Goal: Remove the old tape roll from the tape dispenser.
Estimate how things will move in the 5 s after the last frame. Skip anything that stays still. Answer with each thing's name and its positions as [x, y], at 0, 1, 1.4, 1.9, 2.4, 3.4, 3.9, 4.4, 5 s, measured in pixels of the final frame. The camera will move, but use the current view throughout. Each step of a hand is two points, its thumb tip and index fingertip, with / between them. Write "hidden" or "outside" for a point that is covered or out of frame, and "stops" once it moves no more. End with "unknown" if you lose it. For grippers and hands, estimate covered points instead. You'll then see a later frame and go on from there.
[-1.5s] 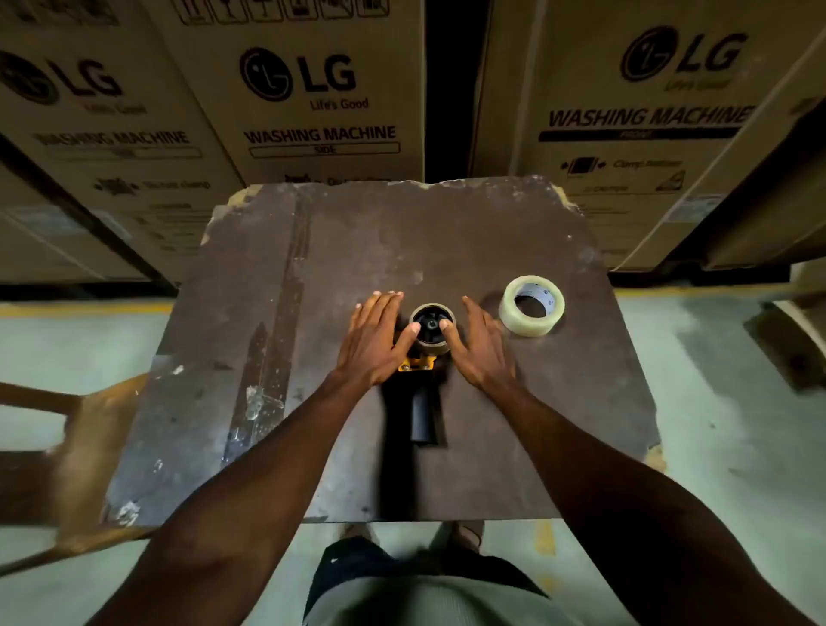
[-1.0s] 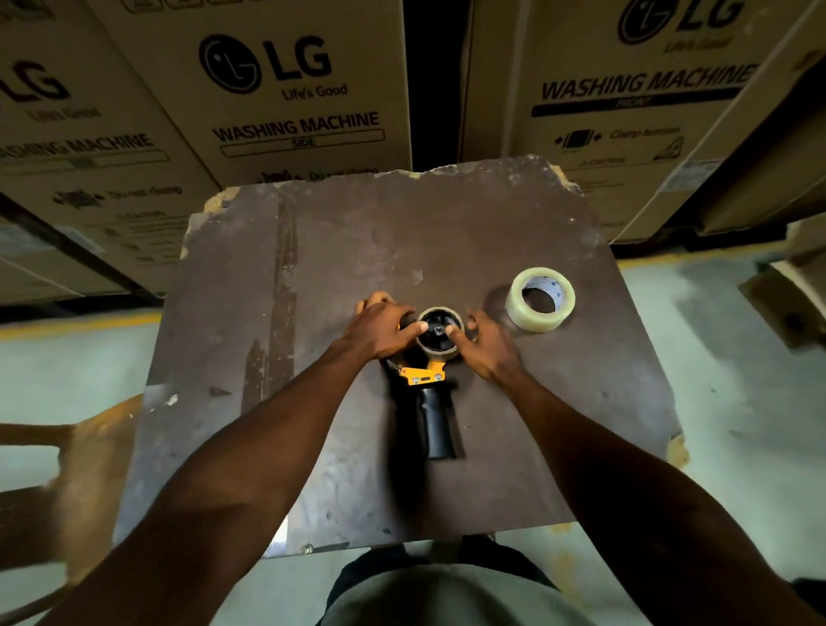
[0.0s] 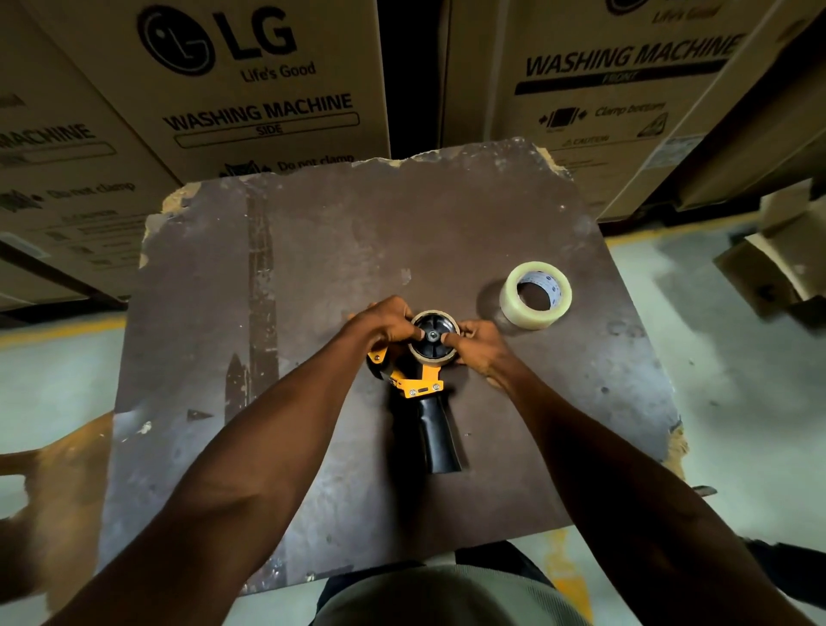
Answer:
left hand: [423, 338]/[414, 340] [427, 340]/[416, 339] [423, 334]/[414, 337] [424, 334]/[410, 338] [397, 340]/[363, 306] [439, 390]/[385, 322] [416, 332]/[403, 322] [408, 296]/[394, 317] [419, 303]/[414, 333]
right hand: [440, 345]/[439, 338] [445, 341]/[447, 340] [446, 336]/[448, 337] [443, 336]/[448, 340] [442, 335]/[446, 338] [426, 333]/[443, 330] [439, 332]/[439, 335] [447, 332]/[449, 334] [449, 331]/[445, 333]

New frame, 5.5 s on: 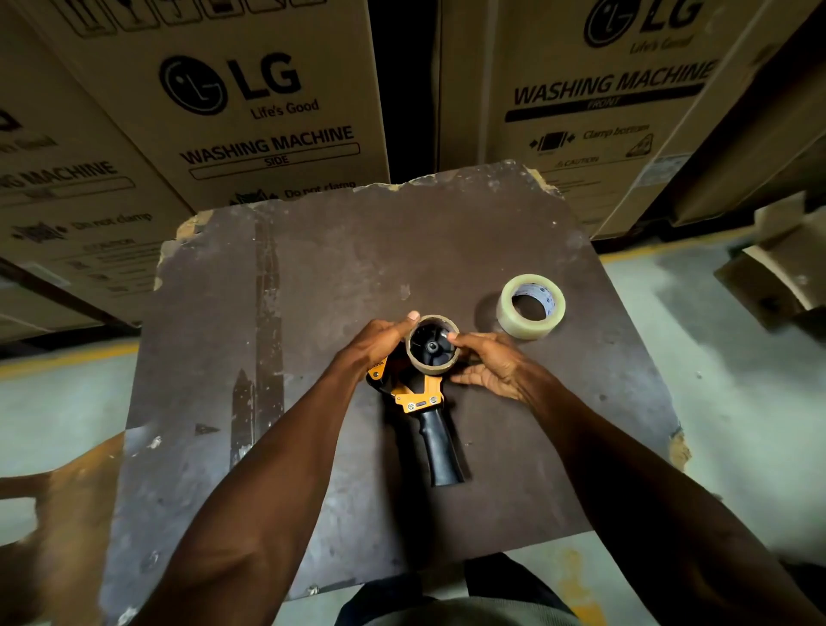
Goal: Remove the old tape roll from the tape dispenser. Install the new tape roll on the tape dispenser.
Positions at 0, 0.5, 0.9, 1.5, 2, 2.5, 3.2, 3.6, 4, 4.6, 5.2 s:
yellow and black tape dispenser: [425, 396] [431, 394] [431, 394] [431, 394] [431, 394] [431, 394] [427, 391] [429, 379] [434, 379] [443, 373] [443, 390]
empty cardboard tape roll: [432, 343] [437, 342] [459, 337] [561, 389] [559, 400] stops
left hand: [419, 314]/[420, 344] [425, 304]/[420, 340] [443, 301]/[418, 346] [544, 364]/[517, 400] [543, 376]/[529, 406] [427, 390]/[428, 413] [390, 399]/[390, 394] [401, 394]/[395, 377] [400, 384]/[401, 362] [417, 396]/[412, 398] [415, 416]/[414, 410]
right hand: [447, 341]/[443, 345] [450, 338]/[446, 342] [475, 332]/[470, 332] [575, 384]/[578, 391] [577, 388]/[584, 404] [460, 400]/[465, 391] [425, 437]/[431, 441] [426, 425]/[433, 428] [432, 424]/[437, 425] [437, 417]/[445, 425] [439, 433]/[449, 439]

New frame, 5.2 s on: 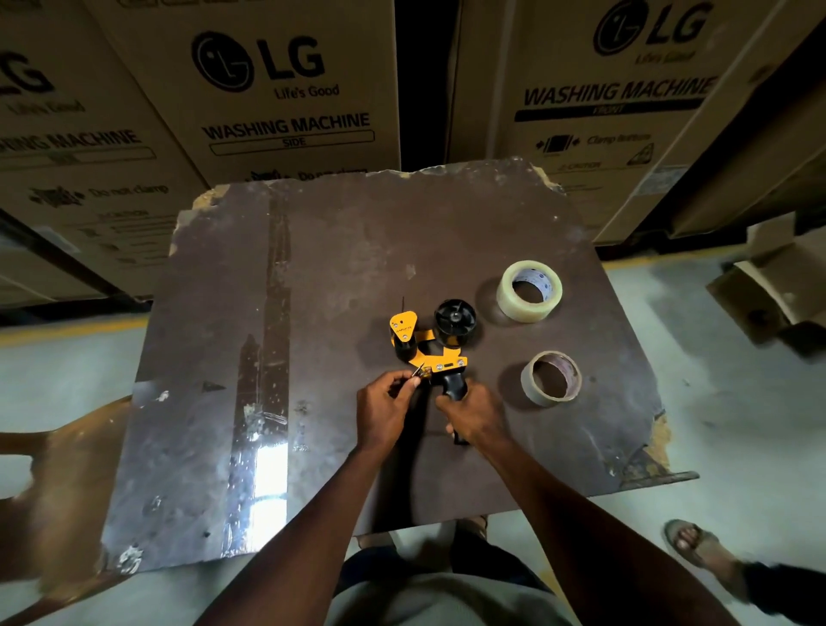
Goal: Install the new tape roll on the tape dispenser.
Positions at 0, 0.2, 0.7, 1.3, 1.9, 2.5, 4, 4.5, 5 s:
full clear tape roll: [529, 290] [529, 290] [529, 290] [530, 288] [527, 291] [478, 304] [470, 315] [484, 319] [483, 313]
left hand: [416, 381]/[414, 377] [410, 386]/[410, 381] [421, 357]/[421, 348] [516, 289]/[515, 284] [512, 288]/[521, 273] [441, 306]/[452, 299] [426, 316]/[428, 314] [404, 311]/[404, 308] [404, 312]/[405, 308]
right hand: [437, 399]/[447, 406] [431, 400]/[443, 409] [462, 361]/[480, 369] [557, 282]/[573, 281] [549, 278]/[547, 282] [502, 293]/[500, 289] [492, 301]/[487, 302] [494, 295]/[482, 286] [488, 285]/[474, 268]

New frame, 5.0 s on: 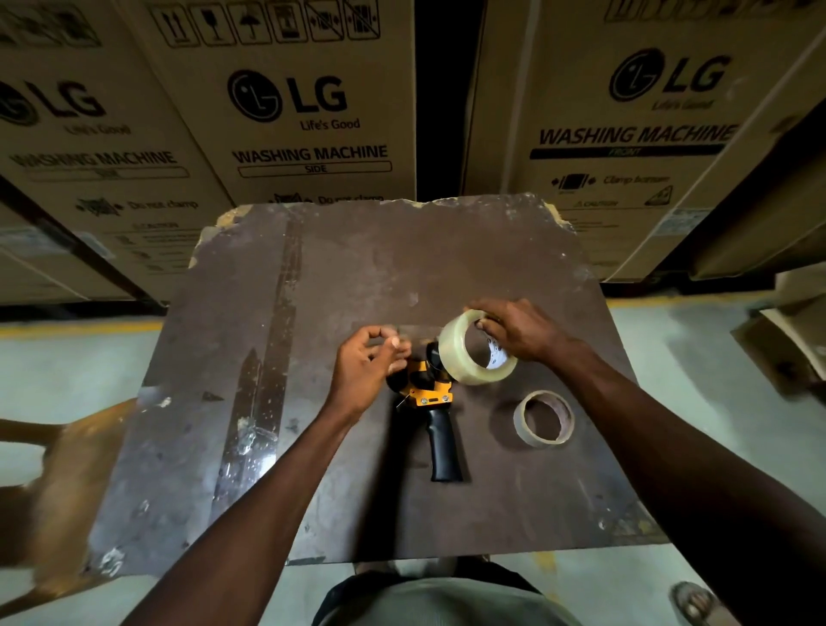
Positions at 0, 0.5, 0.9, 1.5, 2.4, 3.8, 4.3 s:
full clear tape roll: [478, 347] [476, 341] [471, 338] [468, 334] stops
left hand: [395, 342]/[396, 338] [374, 326]/[392, 352] [393, 359]/[389, 357] [391, 355]/[388, 346] [400, 349]/[398, 340] [395, 366]/[390, 337] [394, 345]/[395, 340]
right hand: [482, 320]/[470, 302] [492, 328]/[469, 297] [483, 324]/[472, 303] [488, 352]/[480, 310] [465, 361]/[490, 337] [486, 324]/[477, 294] [480, 314]/[476, 314]

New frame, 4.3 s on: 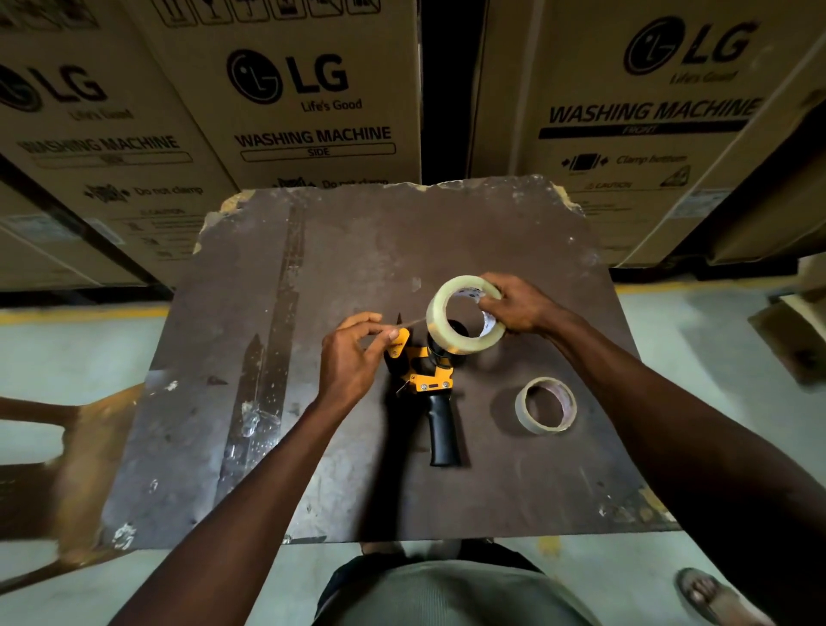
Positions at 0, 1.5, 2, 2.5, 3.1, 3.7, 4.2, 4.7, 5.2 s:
full clear tape roll: [466, 314] [457, 326] [452, 328] [447, 332] stops
left hand: [392, 331]/[393, 326] [341, 373]/[341, 359] [343, 381]/[345, 369] [355, 394]/[353, 365] [429, 336]/[434, 316] [424, 332]/[433, 310] [425, 336]/[439, 310] [421, 336]/[440, 310] [429, 334]/[444, 316]
right hand: [481, 299]/[477, 300] [458, 302]/[442, 287] [450, 308]/[444, 295] [448, 309]/[442, 294] [444, 308]/[437, 296] [441, 306]/[436, 297] [437, 309]/[433, 303] [434, 310]/[435, 304] [437, 288]/[439, 311]

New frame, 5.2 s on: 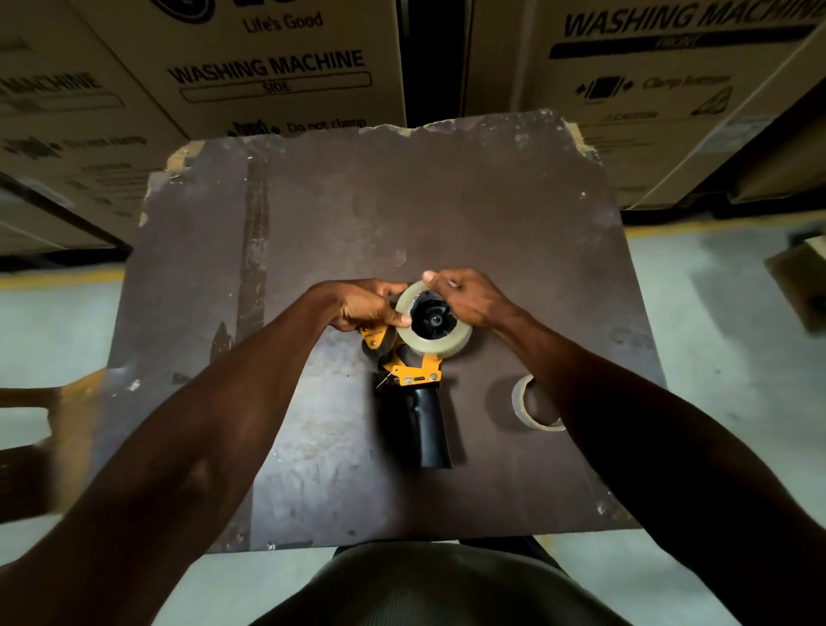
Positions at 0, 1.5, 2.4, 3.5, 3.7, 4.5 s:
left hand: [414, 328]/[432, 303] [405, 339]/[430, 308] [382, 406]/[361, 357] [378, 383]/[377, 375] [372, 397]/[370, 377] [353, 385]/[355, 383]
right hand: [423, 272]/[427, 295] [461, 312]/[452, 301] [441, 397]/[462, 391] [411, 407]/[430, 410] [412, 407]/[430, 407] [414, 409]/[424, 419]

